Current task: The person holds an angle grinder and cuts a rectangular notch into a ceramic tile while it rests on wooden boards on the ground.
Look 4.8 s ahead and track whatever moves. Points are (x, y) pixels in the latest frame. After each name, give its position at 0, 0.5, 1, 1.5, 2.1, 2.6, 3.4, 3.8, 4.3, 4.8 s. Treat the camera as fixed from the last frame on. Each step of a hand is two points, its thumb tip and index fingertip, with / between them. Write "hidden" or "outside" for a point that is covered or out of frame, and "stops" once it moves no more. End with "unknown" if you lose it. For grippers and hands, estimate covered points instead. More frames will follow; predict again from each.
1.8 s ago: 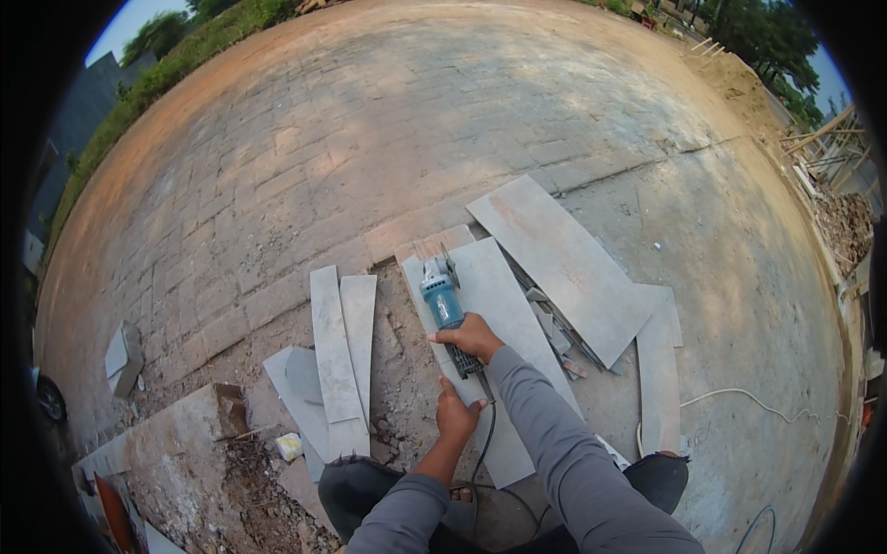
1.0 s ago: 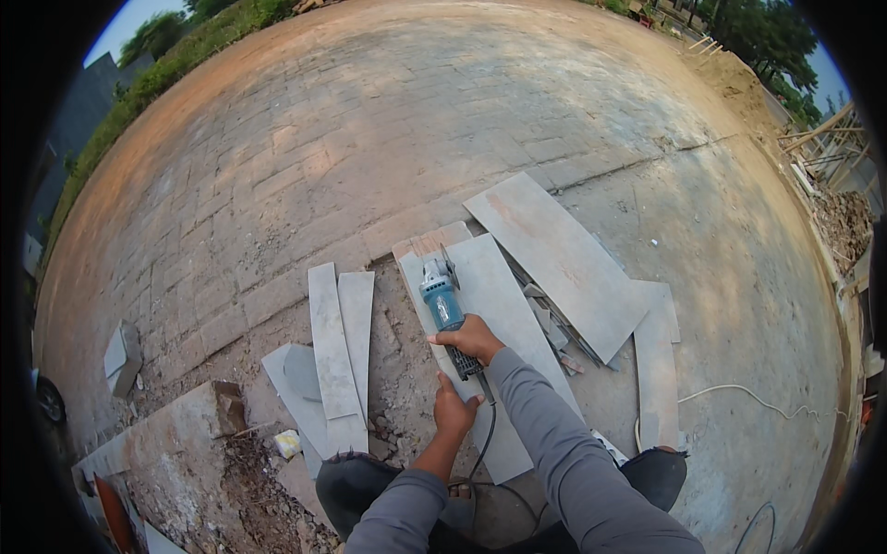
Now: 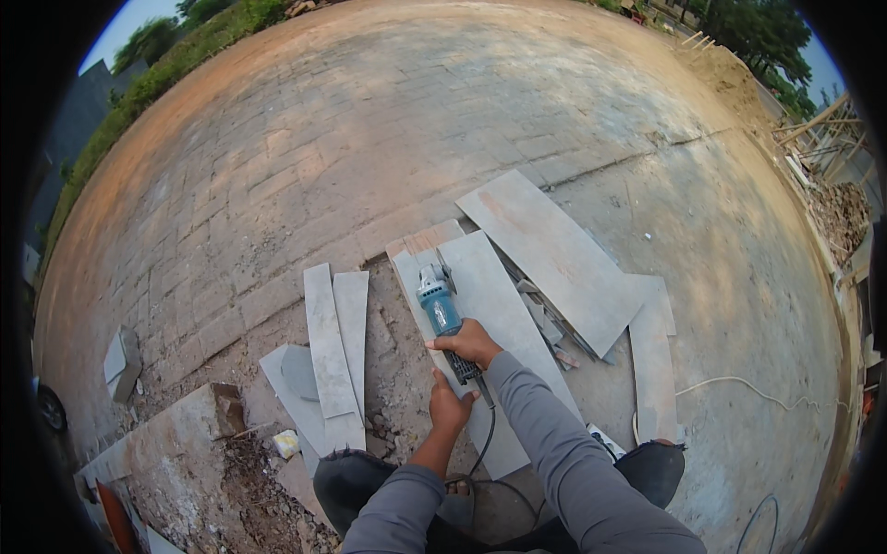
teal angle grinder: (441, 310) (443, 315) (444, 316) (447, 321) (447, 324) (449, 327) (450, 331) (452, 332) stops
right hand: (432, 345)/(446, 337) (433, 349)/(448, 340) (435, 351)/(449, 342) (438, 355)/(452, 347) (440, 359)/(453, 350) (441, 361)/(454, 352) (443, 365)/(456, 355) (443, 368)/(455, 359) stops

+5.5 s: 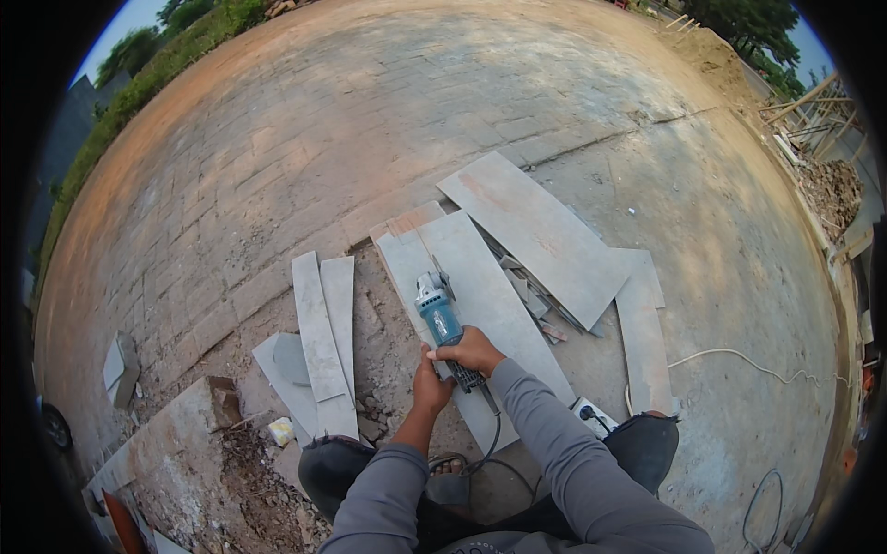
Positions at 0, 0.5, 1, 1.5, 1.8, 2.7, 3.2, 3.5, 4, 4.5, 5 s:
teal angle grinder: (441, 320) (442, 323) (444, 325) (444, 327) (445, 327) (447, 333) (448, 334) (450, 334) (451, 337) (438, 296) (409, 258)
right hand: (434, 355)/(447, 346) (435, 358)/(448, 348) (436, 359)/(447, 351) (437, 361)/(448, 355) (438, 363)/(449, 355) (441, 368)/(451, 357) (443, 370)/(452, 359) (444, 370)/(453, 359) (444, 373)/(455, 361) (428, 332)/(444, 318) (398, 289)/(418, 279)

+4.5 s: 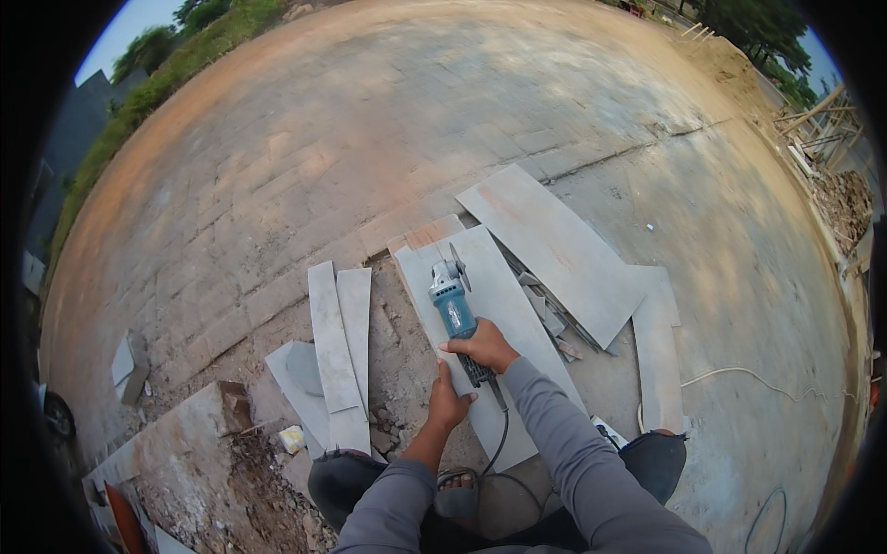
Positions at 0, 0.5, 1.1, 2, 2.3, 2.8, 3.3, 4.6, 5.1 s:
teal angle grinder: (456, 312) (427, 272) (426, 267) (426, 267) (427, 268) (430, 271) (432, 277) (436, 284) (436, 286)
right hand: (445, 347)/(461, 333) (415, 303)/(436, 293) (414, 295)/(433, 292) (415, 296)/(436, 291) (416, 298)/(438, 292) (418, 299)/(437, 294) (420, 306)/(443, 301) (425, 314)/(446, 309) (426, 316)/(445, 312)

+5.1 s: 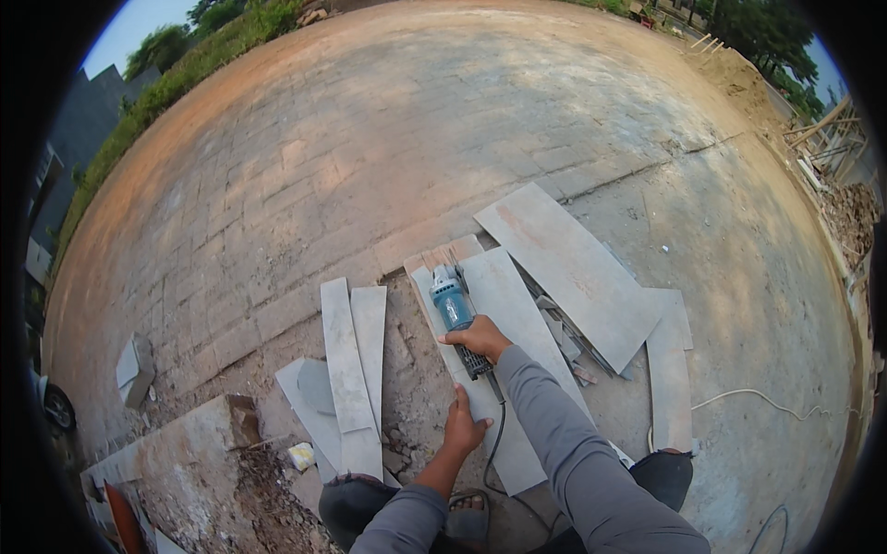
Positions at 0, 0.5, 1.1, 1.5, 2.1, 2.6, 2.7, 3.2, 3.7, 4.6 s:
teal angle grinder: (453, 309) (455, 315) (459, 318) (461, 321) (462, 329) (465, 332) (466, 334) (471, 342) (473, 351) (477, 366)
right hand: (442, 339)/(461, 335) (446, 347)/(464, 338) (449, 348)/(465, 342) (449, 352)/(466, 348) (453, 360)/(466, 352) (454, 364)/(471, 360) (455, 365)/(471, 361) (462, 374)/(474, 366) (465, 383)/(477, 376) (469, 399)/(479, 391)

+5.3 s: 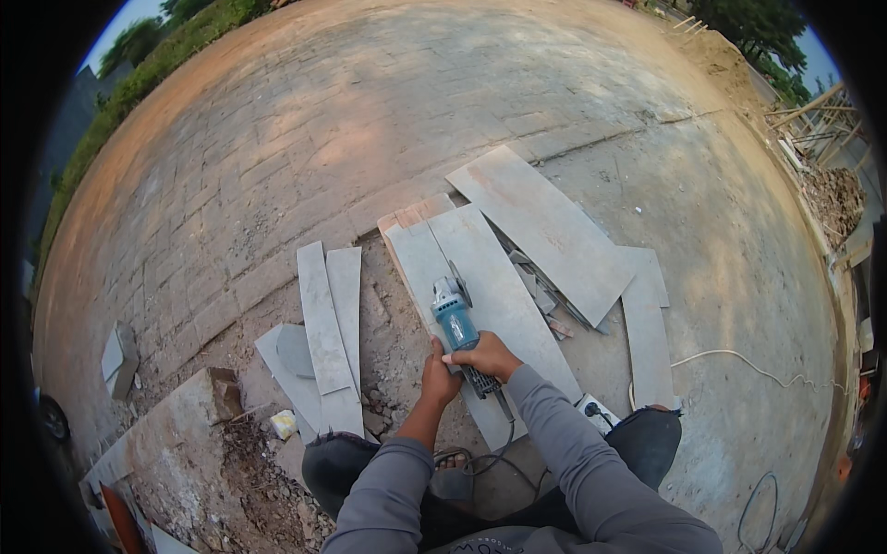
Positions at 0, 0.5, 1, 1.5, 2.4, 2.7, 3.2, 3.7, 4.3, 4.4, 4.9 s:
teal angle grinder: (456, 325) (456, 328) (454, 323) (551, 303) (617, 316) (628, 314) (625, 313) (571, 309) (490, 322) (472, 326) (458, 328)
large grey ceramic tile with cut lines: (480, 319) (480, 318) (479, 319) (481, 322) (471, 326) (478, 325) (483, 353) (480, 349) (471, 352) stops
left hand: (459, 375)/(429, 335) (454, 374)/(427, 335) (461, 374)/(429, 334) (480, 376)/(447, 372) (426, 352)/(430, 367) (418, 325)/(413, 345) (436, 325)/(405, 321) (420, 333)/(399, 339) (404, 348)/(355, 340) (399, 364)/(345, 363) (395, 368)/(351, 378)
right hand: (448, 359)/(458, 353) (450, 363)/(460, 352) (448, 359)/(459, 347) (540, 340)/(547, 331) (604, 346)/(606, 337) (615, 344)/(615, 337) (613, 343)/(614, 338) (558, 339)/(563, 331) (483, 361)/(495, 344) (468, 366)/(483, 346) (455, 367)/(473, 343)

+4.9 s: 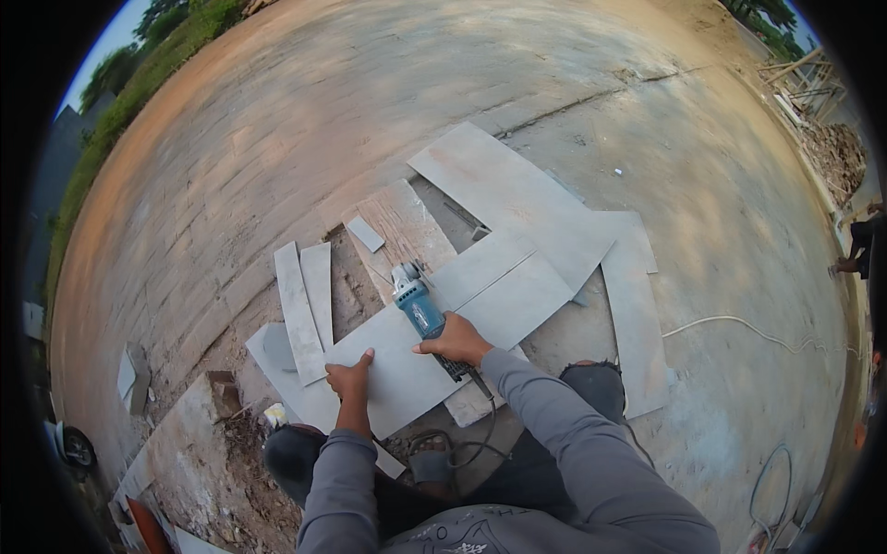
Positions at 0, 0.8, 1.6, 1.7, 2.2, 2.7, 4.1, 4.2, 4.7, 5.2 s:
teal angle grinder: (421, 312) (423, 309) (424, 309) (424, 309) (424, 310) (427, 312) (432, 320) stops
right hand: (418, 351)/(441, 325) (420, 346)/(440, 325) (421, 344)/(437, 327) (421, 343)/(437, 327) (421, 344)/(438, 329) (424, 348)/(440, 334) (430, 356)/(446, 344) (430, 357)/(446, 344) (432, 360)/(449, 343) (434, 364)/(453, 345)

